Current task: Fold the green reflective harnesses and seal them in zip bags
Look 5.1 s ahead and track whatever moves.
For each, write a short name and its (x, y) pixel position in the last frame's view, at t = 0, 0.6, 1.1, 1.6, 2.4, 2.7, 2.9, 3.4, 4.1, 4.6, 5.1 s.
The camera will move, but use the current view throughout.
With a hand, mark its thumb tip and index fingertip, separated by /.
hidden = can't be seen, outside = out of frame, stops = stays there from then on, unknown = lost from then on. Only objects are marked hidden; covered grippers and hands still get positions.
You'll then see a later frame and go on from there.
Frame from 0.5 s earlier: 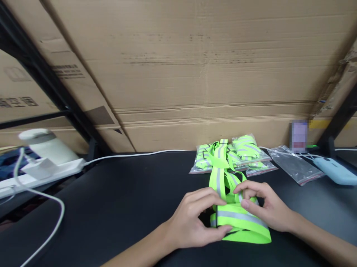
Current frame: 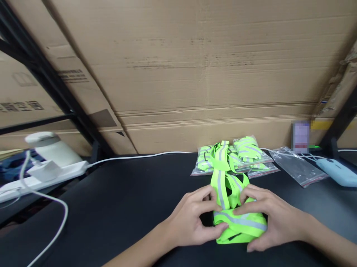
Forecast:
green reflective harness: (233, 203) (233, 198) (233, 192) (232, 191) (231, 211) (231, 222) (231, 225) (231, 222) (233, 218) (230, 200) (233, 204)
left hand: (225, 224)/(223, 212) (227, 226)/(233, 212) (221, 202)/(225, 201) (226, 214)/(226, 202) (226, 214)/(226, 222) (224, 205)/(225, 212) (224, 205)/(223, 215) (224, 207)/(227, 206) outside/(238, 219) (227, 225)/(225, 221) (229, 225)/(235, 202)
right hand: (249, 252)/(233, 216) (246, 221)/(236, 210) (249, 234)/(235, 201) (243, 208)/(237, 199) (244, 228)/(237, 217) (249, 257)/(238, 234) (245, 246)/(236, 228) (244, 236)/(234, 221) (254, 261)/(234, 225) (244, 218)/(238, 207) (242, 207)/(237, 201)

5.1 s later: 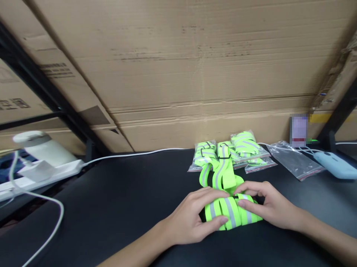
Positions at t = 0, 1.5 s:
green reflective harness: (229, 200) (218, 218)
left hand: (225, 221)/(230, 198) (201, 193)/(207, 160)
right hand: (238, 202)/(233, 197) (238, 248)/(226, 216)

